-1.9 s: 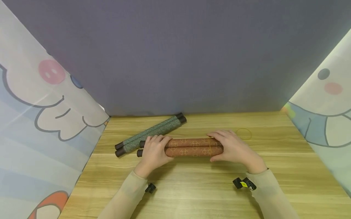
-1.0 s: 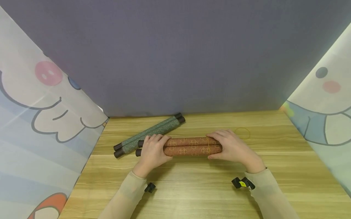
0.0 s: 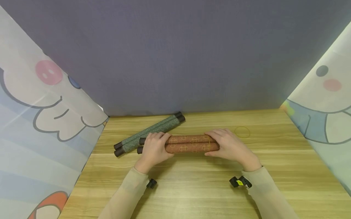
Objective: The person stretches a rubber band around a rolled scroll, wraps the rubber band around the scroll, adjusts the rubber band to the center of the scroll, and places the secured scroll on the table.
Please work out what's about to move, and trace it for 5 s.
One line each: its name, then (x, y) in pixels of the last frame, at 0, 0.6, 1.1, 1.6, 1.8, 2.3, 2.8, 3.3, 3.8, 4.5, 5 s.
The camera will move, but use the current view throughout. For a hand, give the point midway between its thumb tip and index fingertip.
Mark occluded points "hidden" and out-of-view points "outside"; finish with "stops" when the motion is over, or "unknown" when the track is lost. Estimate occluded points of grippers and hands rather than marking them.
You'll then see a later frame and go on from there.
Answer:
brown patterned scroll: (185, 144) (188, 146) (191, 144) (189, 143) (188, 143) (189, 143) (191, 144) stops
left hand: (172, 147) (175, 149) (177, 147) (175, 147) (174, 147) (175, 147) (176, 147) (178, 148) (180, 150) (178, 148) (178, 147)
right hand: (206, 146) (198, 151) (204, 147) (210, 145) (211, 145) (210, 146) (208, 146) (202, 148) (196, 151) (205, 147) (204, 147)

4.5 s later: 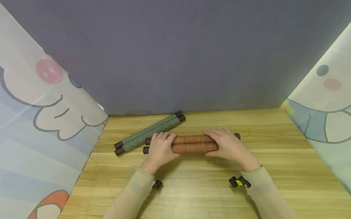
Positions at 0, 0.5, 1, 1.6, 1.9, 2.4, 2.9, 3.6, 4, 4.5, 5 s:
brown patterned scroll: (192, 144) (193, 143) (193, 144) (194, 144) (195, 146) (196, 146) (194, 145) (199, 142) (200, 143) (200, 143) (203, 144)
right hand: (206, 146) (204, 146) (204, 146) (202, 147) (195, 150) (196, 149) (202, 147) (208, 145) (207, 145) (205, 145) (195, 149)

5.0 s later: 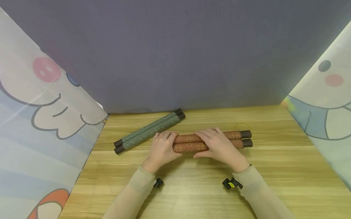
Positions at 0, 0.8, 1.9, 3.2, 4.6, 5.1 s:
brown patterned scroll: (202, 142) (201, 141) (202, 142) (202, 144) (193, 148) (193, 149)
yellow rubber band: (204, 141) (201, 141) (202, 142) (199, 144) (191, 148) (190, 149)
left hand: (179, 146) (178, 146) (179, 146) (179, 147) (172, 152) (173, 153)
right hand: (195, 147) (202, 144) (202, 145) (196, 148) (237, 131) (251, 125)

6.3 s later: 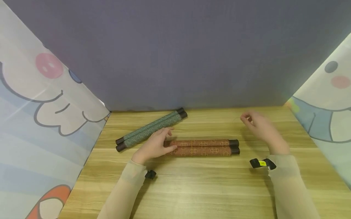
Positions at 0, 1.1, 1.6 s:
yellow rubber band: (243, 123) (197, 138) (191, 133)
left hand: (175, 139) (191, 142) (180, 133)
right hand: (244, 119) (202, 140) (201, 136)

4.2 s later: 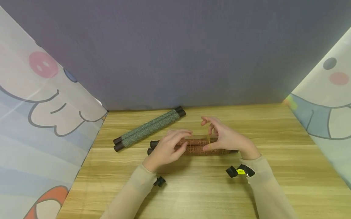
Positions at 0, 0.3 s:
left hand: (189, 142) (169, 129)

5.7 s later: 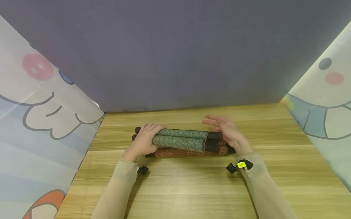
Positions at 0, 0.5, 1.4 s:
green patterned scroll: (175, 139) (172, 131) (168, 132)
yellow rubber band: (206, 140) (198, 122) (204, 129)
right hand: (210, 117) (211, 125) (202, 131)

